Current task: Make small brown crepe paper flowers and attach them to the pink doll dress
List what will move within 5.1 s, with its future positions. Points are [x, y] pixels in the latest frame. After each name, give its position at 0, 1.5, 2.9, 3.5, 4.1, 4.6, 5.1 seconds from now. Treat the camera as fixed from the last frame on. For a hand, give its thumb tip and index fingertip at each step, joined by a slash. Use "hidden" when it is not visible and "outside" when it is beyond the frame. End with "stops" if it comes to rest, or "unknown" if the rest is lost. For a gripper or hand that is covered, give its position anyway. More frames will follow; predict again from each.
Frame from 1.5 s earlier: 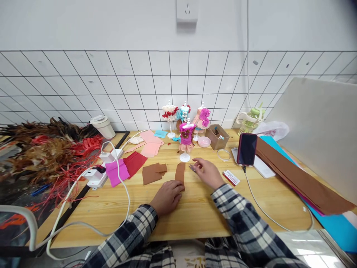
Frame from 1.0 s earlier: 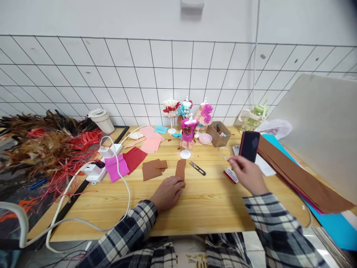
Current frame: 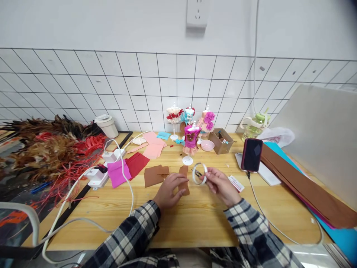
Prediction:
thin white tape roll: [200, 173] [178, 177] [174, 169] [174, 170] [172, 170] [180, 168] [172, 167]
left hand: [186, 193]/[190, 183] [173, 177]/[176, 171] [180, 181]/[183, 177] [180, 181]/[183, 176] [175, 177]/[175, 177] [169, 171]/[172, 170] [173, 171]/[173, 171]
right hand: [208, 172]/[207, 173] [184, 178]/[181, 175] [184, 176]/[184, 172] [184, 176]/[185, 173] [192, 174]/[190, 168] [186, 177]/[181, 174] [183, 179]/[180, 174]

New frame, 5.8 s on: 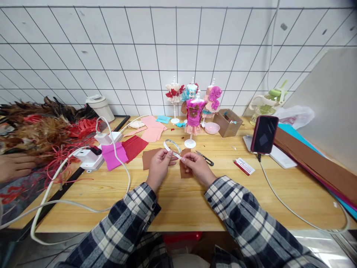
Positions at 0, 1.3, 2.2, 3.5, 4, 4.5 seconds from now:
black thread snips: [205, 159] [205, 159] [191, 156] [184, 160] stops
left hand: [173, 151]/[173, 153] [179, 158]/[166, 140] stops

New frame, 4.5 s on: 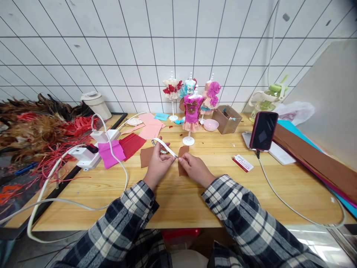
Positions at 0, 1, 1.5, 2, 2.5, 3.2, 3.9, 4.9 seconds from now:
black thread snips: [180, 158] hidden hidden hidden [179, 158] [180, 158] [181, 157] [189, 153]
right hand: [180, 159]/[182, 164] [181, 158]/[183, 165] [181, 157]/[182, 165] [181, 159]/[184, 166] [180, 159]/[181, 164] [179, 158]/[182, 165] [179, 158]/[182, 164] [183, 154]/[183, 151]

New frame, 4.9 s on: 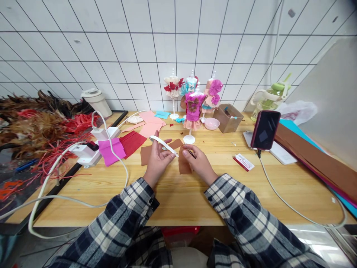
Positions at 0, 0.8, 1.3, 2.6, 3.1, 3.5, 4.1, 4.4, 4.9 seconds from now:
black thread snips: [190, 151] [190, 155] hidden hidden hidden [183, 155] [185, 156] [189, 153] hidden
right hand: [184, 152]/[183, 149] [184, 154]/[183, 150] [180, 157]/[183, 166] [179, 157]/[182, 165] [179, 157]/[182, 165] [180, 156]/[183, 164] [180, 157]/[183, 161] [191, 149]/[185, 158] [180, 158]/[182, 165]

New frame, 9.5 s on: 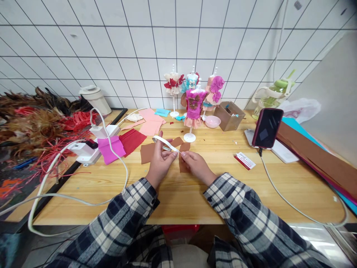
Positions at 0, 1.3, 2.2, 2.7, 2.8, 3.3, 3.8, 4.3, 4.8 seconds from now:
black thread snips: hidden [183, 155] [183, 156] [183, 157] [184, 157] hidden hidden hidden [193, 151]
right hand: [182, 153]/[183, 162] [181, 154]/[186, 164] [181, 156]/[187, 164] [181, 155]/[185, 165] [181, 155]/[185, 165] [180, 157]/[185, 165] [180, 156]/[184, 165] [181, 155]/[185, 165] [190, 154]/[188, 150]

